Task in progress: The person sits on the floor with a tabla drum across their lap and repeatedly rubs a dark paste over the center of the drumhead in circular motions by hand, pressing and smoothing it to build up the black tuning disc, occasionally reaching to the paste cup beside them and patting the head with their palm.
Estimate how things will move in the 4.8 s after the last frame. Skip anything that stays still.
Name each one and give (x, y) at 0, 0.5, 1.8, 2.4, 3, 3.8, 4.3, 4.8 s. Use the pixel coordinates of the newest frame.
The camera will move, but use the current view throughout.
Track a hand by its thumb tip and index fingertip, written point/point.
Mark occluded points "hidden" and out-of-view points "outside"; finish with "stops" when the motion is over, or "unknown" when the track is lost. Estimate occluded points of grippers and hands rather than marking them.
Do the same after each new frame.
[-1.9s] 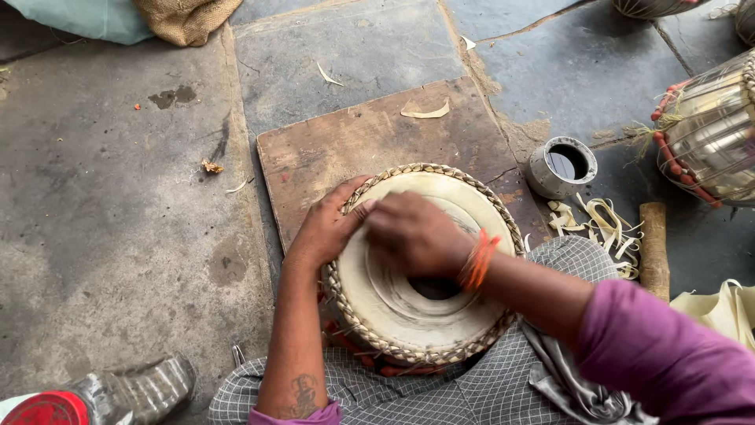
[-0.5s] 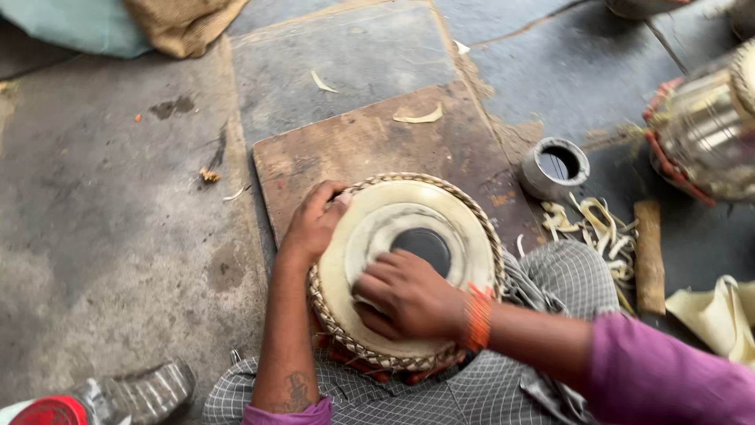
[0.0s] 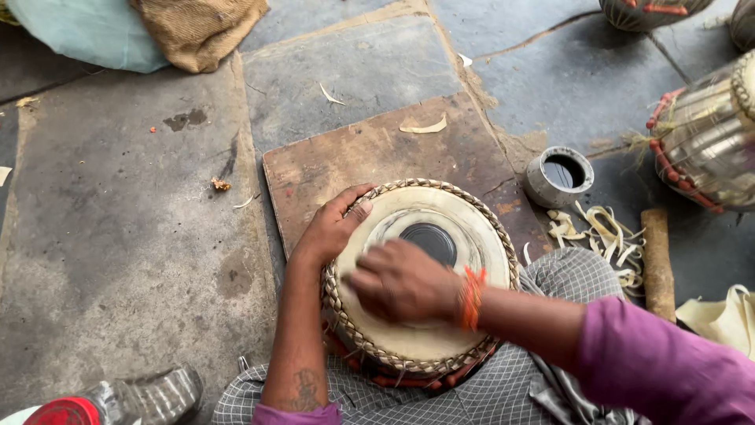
left hand: (376, 202)/(381, 181) (364, 211)/(371, 190) (357, 215)/(331, 213) (381, 207)/(375, 192) (391, 213)/(378, 180) (358, 220)/(333, 218) (371, 209)/(369, 194) (355, 211)/(341, 196)
right hand: (370, 296)/(351, 278) (349, 272)/(352, 255) (390, 253)/(395, 238) (390, 308)/(399, 294) (377, 321)/(392, 307) (384, 230)/(404, 223) (360, 266)/(365, 246) (351, 272)/(363, 257)

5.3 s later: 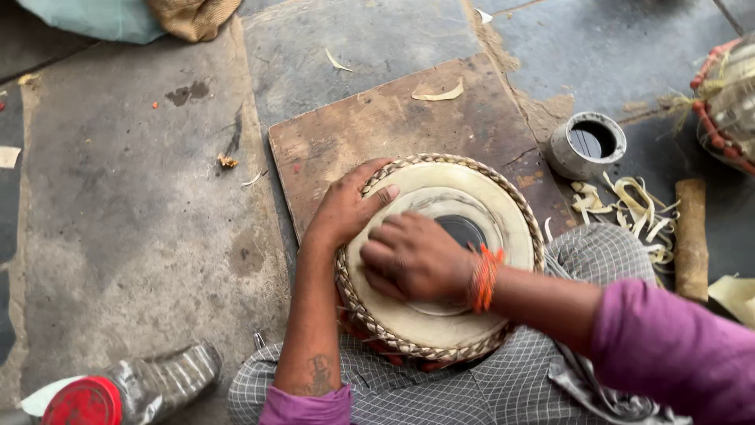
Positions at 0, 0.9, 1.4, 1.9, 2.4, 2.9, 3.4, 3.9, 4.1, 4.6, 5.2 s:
left hand: (397, 191)/(391, 159) (384, 186)/(369, 153) (381, 181)/(384, 167) (355, 201)/(335, 189) (374, 186)/(379, 166) (358, 198)/(345, 196) (374, 188)/(381, 166) (356, 196)/(353, 183) (358, 198)/(341, 192) (373, 192)/(378, 168) (361, 198)/(346, 187)
right hand: (374, 275)/(383, 260) (402, 285)/(427, 275) (425, 224)/(448, 216) (411, 207)/(432, 197) (378, 210)/(401, 189) (367, 200)/(385, 185) (356, 228)/(362, 214) (354, 238)/(364, 219) (406, 233)/(425, 220) (391, 223)/(406, 211) (419, 239)/(439, 229)

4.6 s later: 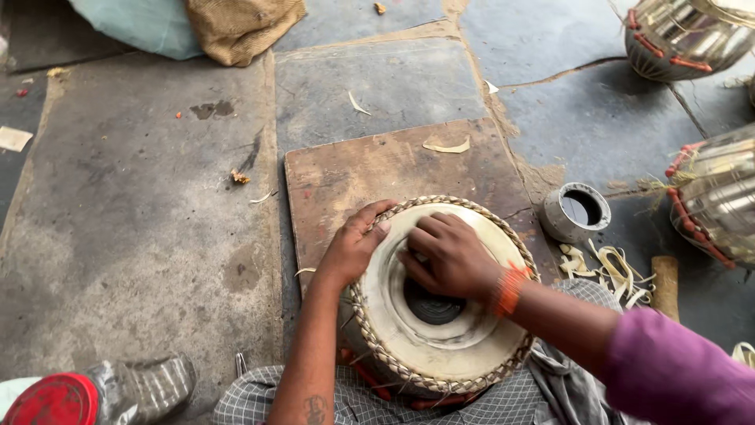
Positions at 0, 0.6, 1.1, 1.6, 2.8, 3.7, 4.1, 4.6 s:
tabla drum with cream head, black center and braided rim: (442, 297) (445, 293) (441, 294) (432, 285) (430, 295) (437, 301) stops
left hand: (384, 225)/(391, 204) (372, 229)/(358, 217) (393, 231)/(383, 206) (370, 231)/(344, 229) (356, 234)/(343, 230) (383, 217)/(385, 204) (385, 225)/(375, 201) (383, 222)/(387, 210)
right hand: (401, 255)/(417, 246) (426, 274)/(446, 267) (401, 251)/(419, 247) (385, 240)/(402, 232) (413, 240)/(430, 232) (382, 315)/(399, 303) (425, 297)/(440, 288) (418, 257)/(436, 244)

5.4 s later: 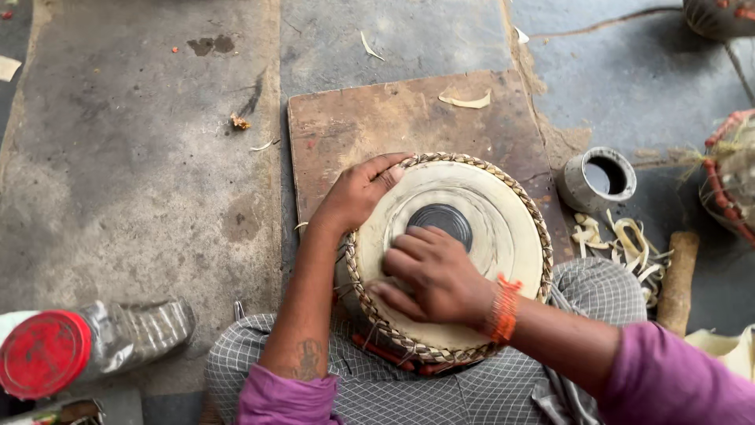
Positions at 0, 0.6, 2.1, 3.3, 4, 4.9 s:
left hand: (397, 173)/(402, 155) (394, 175)/(382, 169) (387, 179)/(366, 150) (394, 177)/(381, 148) (394, 181)/(382, 163) (403, 179)/(400, 152)
right hand: (380, 290)/(404, 276) (371, 280)/(390, 269) (430, 247)/(448, 238) (438, 267)/(454, 261) (400, 307)/(423, 297) (428, 212)/(443, 201)

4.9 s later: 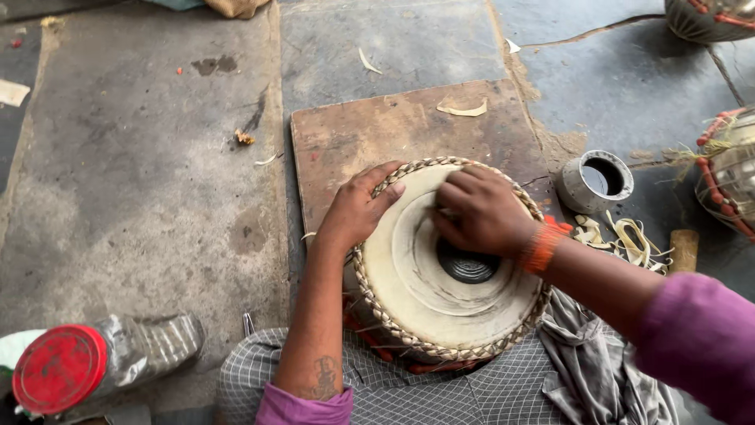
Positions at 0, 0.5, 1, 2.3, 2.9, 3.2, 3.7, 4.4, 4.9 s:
left hand: (404, 186)/(400, 161) (383, 192)/(361, 175) (407, 180)/(408, 164) (396, 187)/(400, 169) (374, 201)/(357, 202) (407, 170)/(410, 160) (401, 175)/(396, 176) (404, 181)/(407, 169) (393, 179)/(392, 171)
right hand: (430, 217)/(445, 206) (406, 205)/(421, 194) (397, 242)/(407, 232) (395, 203)/(403, 187) (408, 191)/(430, 186) (392, 295)/(407, 282) (410, 285)/(433, 273) (374, 289)/(388, 278) (385, 309)/(406, 296)

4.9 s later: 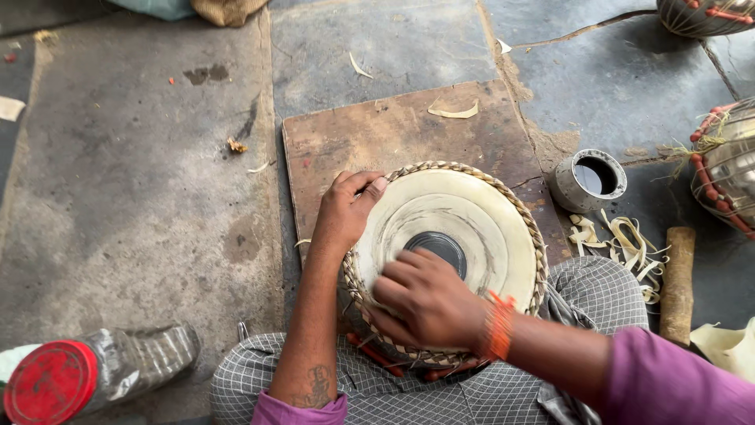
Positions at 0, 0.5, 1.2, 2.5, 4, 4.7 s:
left hand: (383, 183)/(382, 176) (396, 186)/(388, 160) (377, 186)/(360, 186) (373, 206)/(347, 197) (402, 181)/(407, 161) (391, 179)/(391, 169)
right hand: (376, 315)/(396, 301) (401, 312)/(425, 302) (372, 283)/(380, 265) (401, 198)/(424, 192) (393, 289)/(416, 278) (379, 268)/(404, 262)

